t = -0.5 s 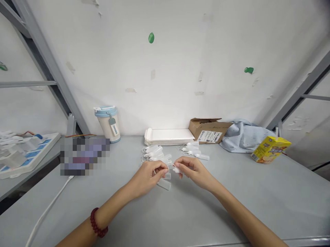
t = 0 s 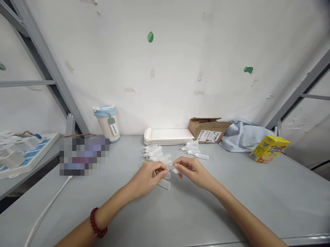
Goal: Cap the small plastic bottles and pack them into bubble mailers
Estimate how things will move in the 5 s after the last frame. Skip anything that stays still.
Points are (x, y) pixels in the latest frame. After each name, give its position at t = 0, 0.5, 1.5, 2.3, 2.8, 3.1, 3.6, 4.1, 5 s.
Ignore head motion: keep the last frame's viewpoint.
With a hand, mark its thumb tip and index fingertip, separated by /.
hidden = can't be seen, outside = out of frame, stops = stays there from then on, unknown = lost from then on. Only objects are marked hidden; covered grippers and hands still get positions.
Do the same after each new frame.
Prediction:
small translucent plastic bottle with white cap: (177, 170) (177, 173) (177, 174) (177, 176) (177, 176) (178, 172) (177, 173) (178, 173) (176, 177)
left hand: (167, 171)/(167, 178) (167, 174)/(168, 181) (169, 176)/(169, 181) (171, 178)/(170, 183) (171, 178)/(170, 185) (167, 168)/(167, 182) (170, 173)/(170, 181) (170, 173)/(169, 181) (170, 175)/(166, 186)

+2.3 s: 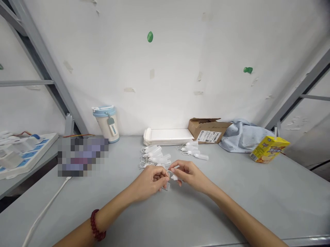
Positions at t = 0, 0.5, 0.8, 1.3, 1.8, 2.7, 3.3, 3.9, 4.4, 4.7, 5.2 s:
small translucent plastic bottle with white cap: (176, 177) (176, 177) (177, 173) (176, 174) (178, 174) (175, 178) (170, 163) (163, 160) (163, 160) (163, 160) hidden
left hand: (170, 178)/(169, 184) (171, 179)/(169, 186) (167, 169)/(166, 183) (169, 174)/(169, 182) (169, 174)/(169, 182) (169, 176)/(166, 187) (160, 163)/(157, 172) (154, 156)/(149, 164) (159, 159)/(150, 170) (161, 163)/(151, 174) (161, 164)/(152, 175)
right hand: (172, 169)/(169, 173) (172, 169)/(169, 172) (174, 164)/(171, 169) (174, 165)/(170, 171) (175, 164)/(171, 169) (172, 167)/(170, 173) (177, 159)/(173, 162) (173, 166)/(171, 168) (170, 174)/(170, 179) (174, 171)/(174, 174) (197, 156)/(196, 156)

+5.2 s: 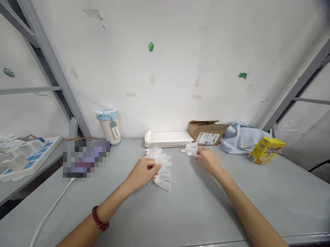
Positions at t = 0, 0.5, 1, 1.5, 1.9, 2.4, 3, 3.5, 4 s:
small translucent plastic bottle with white cap: (200, 157) (192, 165) (182, 171) (177, 170) (178, 166) (178, 169) (178, 168) (177, 168) (176, 170)
left hand: (162, 165)/(154, 175) (163, 165)/(153, 176) (163, 166)/(154, 177) (170, 172)/(171, 175) (169, 176)/(168, 182) (166, 170)/(163, 174) (165, 169)/(166, 171) (165, 172)/(166, 172) (167, 173)/(165, 174)
right hand: (197, 157)/(196, 158) (189, 168)/(192, 167) (178, 175)/(181, 175) (177, 169)/(175, 174) (179, 163)/(177, 170) (177, 166)/(176, 172) (176, 166)/(176, 172) (176, 166)/(175, 172) (175, 167)/(174, 174)

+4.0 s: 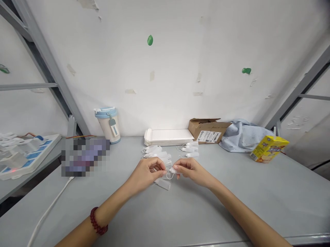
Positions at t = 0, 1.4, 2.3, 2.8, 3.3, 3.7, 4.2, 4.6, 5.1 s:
small translucent plastic bottle with white cap: (176, 170) (174, 177) (174, 171) (172, 165) (174, 165) (172, 167) (172, 167) (174, 162) (171, 170)
left hand: (167, 172)/(165, 173) (165, 177)/(164, 179) (166, 165)/(164, 167) (164, 163)/(163, 171) (165, 163)/(163, 171) (165, 165)/(163, 174) (164, 167)/(163, 174) (163, 164)/(163, 170) (160, 164)/(160, 171)
right hand: (174, 166)/(174, 173) (172, 173)/(173, 181) (174, 166)/(172, 173) (175, 164)/(171, 168) (174, 168)/(170, 171) (173, 169)/(170, 173) (172, 171)/(169, 172) (176, 164)/(175, 160) (184, 154)/(183, 159)

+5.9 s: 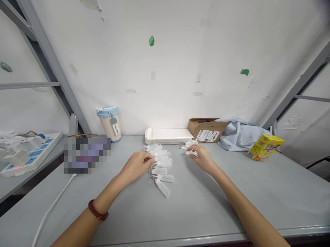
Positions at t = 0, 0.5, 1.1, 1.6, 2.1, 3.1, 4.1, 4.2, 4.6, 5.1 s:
small translucent plastic bottle with white cap: (192, 153) (192, 153) (192, 155) (189, 156) (179, 155) (178, 163) (178, 164) (178, 164) (177, 165) (176, 168)
left hand: (154, 160)/(153, 166) (155, 158)/(154, 165) (156, 158)/(155, 164) (156, 158)/(156, 164) (158, 158)/(159, 163) (166, 165)/(169, 169) (168, 164)/(170, 168) (169, 164)/(170, 168) (169, 165)/(170, 171) (169, 168)/(170, 175)
right hand: (190, 154)/(187, 152) (192, 156)/(188, 153) (195, 157)/(188, 153) (188, 158)/(185, 156) (184, 153)/(181, 158) (179, 159)/(177, 166) (178, 160)/(175, 166) (178, 160)/(175, 167) (177, 161)/(175, 168) (176, 163)/(172, 169)

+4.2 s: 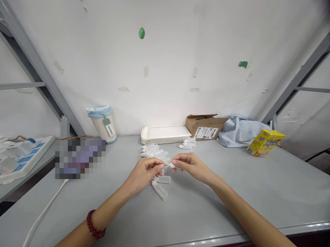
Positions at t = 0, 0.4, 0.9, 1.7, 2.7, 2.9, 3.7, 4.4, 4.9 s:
small translucent plastic bottle with white cap: (174, 165) (174, 166) (173, 168) (172, 170) (172, 166) (171, 166) (161, 159) stops
left hand: (164, 165)/(166, 169) (165, 166)/(166, 172) (164, 169)/(166, 176) (165, 171)/(165, 179) (165, 167)/(165, 172) (163, 166)/(163, 172) (149, 156)/(148, 162) (151, 157)/(149, 161) (152, 157)/(150, 161)
right hand: (174, 160)/(171, 168) (173, 162)/(171, 168) (172, 164)/(169, 171) (170, 165)/(168, 172) (172, 162)/(170, 169) (172, 161)/(171, 169) (190, 151)/(185, 147) (188, 153)/(183, 148) (185, 152)/(181, 148)

